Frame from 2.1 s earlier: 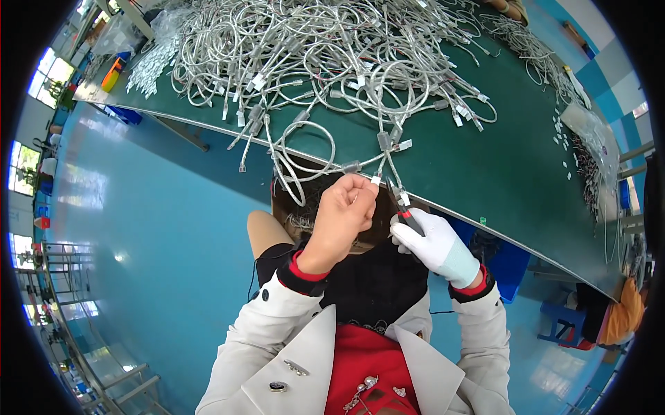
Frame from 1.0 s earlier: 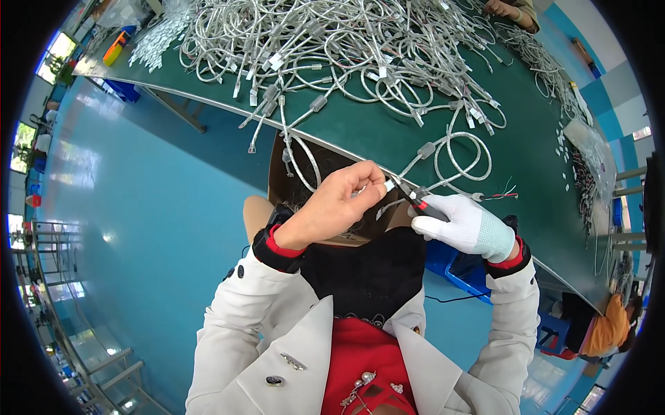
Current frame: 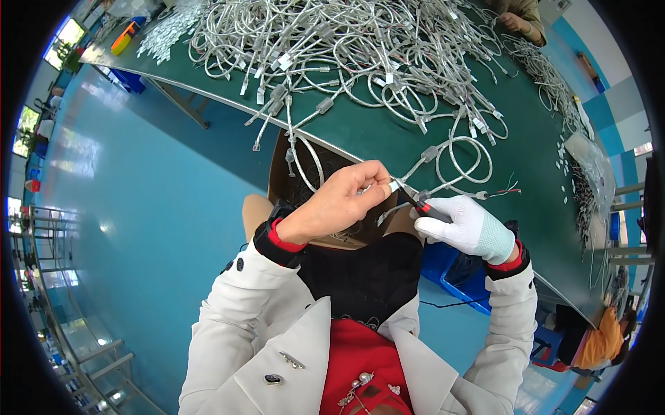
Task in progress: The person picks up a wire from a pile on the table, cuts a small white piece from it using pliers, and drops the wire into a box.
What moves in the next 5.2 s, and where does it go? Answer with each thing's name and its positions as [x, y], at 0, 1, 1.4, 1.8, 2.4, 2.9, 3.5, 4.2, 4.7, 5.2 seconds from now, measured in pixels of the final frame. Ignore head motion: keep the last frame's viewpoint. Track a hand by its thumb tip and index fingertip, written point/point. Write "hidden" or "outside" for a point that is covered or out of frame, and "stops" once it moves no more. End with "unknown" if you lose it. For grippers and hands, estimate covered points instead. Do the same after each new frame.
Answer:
red and black pliers: [422, 206] [422, 188] [422, 196] [407, 235] [405, 231] [405, 229] [394, 228] [431, 180] [359, 238] [384, 238]
gray wire with connectors: [448, 159] [445, 163] [446, 165] [449, 166] [446, 166] [444, 165] [443, 168] [424, 171] hidden hidden
left hand: [391, 190]/[384, 194] [358, 174]/[359, 180] [363, 198]/[373, 207] [371, 204]/[377, 212] [374, 210]/[377, 216] [373, 209]/[375, 216] [366, 208]/[367, 214] [319, 210]/[324, 226] [302, 176]/[309, 167] [274, 142]/[260, 127]
right hand: [418, 224]/[421, 226] [418, 202]/[425, 217] [419, 216]/[422, 226] [401, 252]/[409, 255] [400, 245]/[409, 254] [401, 244]/[410, 249] [385, 243]/[395, 246] [441, 189]/[452, 171] [360, 248]/[364, 230] [378, 245]/[383, 234]

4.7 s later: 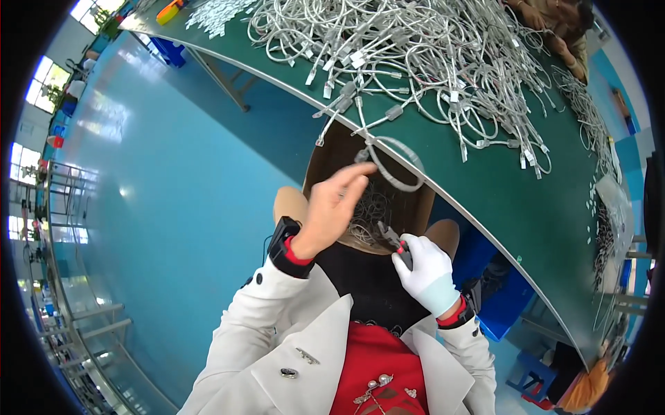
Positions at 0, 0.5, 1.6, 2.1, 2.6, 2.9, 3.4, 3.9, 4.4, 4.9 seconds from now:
red and black pliers: [400, 247] [422, 250] [407, 204] [416, 217] [418, 194] [421, 184] [422, 182] [391, 236] [397, 218] [393, 261]
gray wire with connectors: hidden hidden [410, 132] [414, 167] [399, 157] [399, 146] [400, 143] [363, 162] [407, 192] [397, 186]
gray wire with connectors: hidden hidden hidden [386, 196] [372, 196] [387, 183] [389, 181] hidden hidden hidden
gray wire with connectors: hidden hidden [361, 121] [344, 147] [332, 142] stops
left hand: [357, 177]/[364, 168] [337, 138]/[324, 119] [358, 190]/[349, 194] [361, 228]/[355, 227] [356, 220]/[358, 212] [353, 182]/[360, 177] [364, 192]/[371, 195] [330, 228]/[336, 224] [344, 246]/[358, 243] [343, 243]/[354, 249]
right hand: [400, 257]/[406, 240] [416, 256]/[422, 246] [393, 210]/[402, 181] [390, 220]/[398, 205] [387, 199]/[398, 190] [391, 186]/[402, 180] [392, 186]/[404, 178] [381, 240]/[381, 227] [374, 228]/[367, 220] [382, 266]/[385, 251]

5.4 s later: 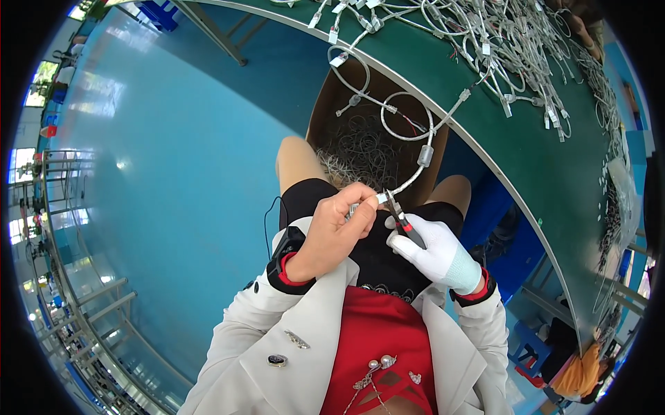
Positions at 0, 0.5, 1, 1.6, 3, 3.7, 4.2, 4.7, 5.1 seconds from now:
red and black pliers: [404, 225] [404, 225] [379, 226] [398, 221] [429, 188] [431, 184] [374, 158] [400, 175] [414, 177]
gray wire with connectors: [427, 137] [424, 138] [401, 151] hidden hidden hidden hidden hidden hidden
gray wire with connectors: hidden hidden hidden hidden hidden [422, 164] [370, 131] [394, 144] [423, 161]
small white piece: [381, 198] [381, 199] [362, 200] [344, 192] hidden hidden hidden hidden hidden
left hand: [373, 201]/[379, 209] [374, 202]/[378, 210] [354, 203]/[360, 210] [340, 181]/[335, 199] [327, 190]/[329, 196] [337, 191]/[342, 193] [330, 177]/[337, 181] [363, 196]/[364, 199] [374, 201]/[373, 201]
right hand: [397, 242]/[394, 228] [394, 240]/[394, 229] [370, 236]/[379, 232] [389, 226]/[393, 237] [422, 189]/[425, 189] [425, 185]/[426, 187] [374, 161]/[370, 164] [394, 179]/[387, 178] [399, 185]/[396, 184]

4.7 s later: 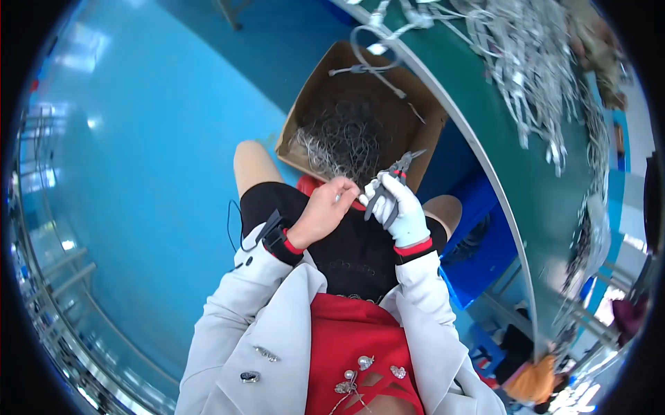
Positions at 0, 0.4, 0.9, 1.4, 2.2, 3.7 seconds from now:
red and black pliers: [396, 176] [415, 183] [405, 176] [415, 210] [397, 220] [394, 222]
gray wire with connectors: [395, 144] [427, 169] [421, 154] [400, 164] [423, 186] [416, 189]
left hand: [357, 193]/[357, 195] [371, 201]/[368, 199] [357, 182]/[358, 200] [367, 175]/[370, 184] [380, 194]/[384, 204] [376, 195]/[379, 207]
right hand: [390, 179]/[382, 176] [399, 189]/[396, 187] [390, 180]/[387, 174] [400, 218]/[395, 210] [388, 235]/[384, 222] [385, 229]/[382, 239]

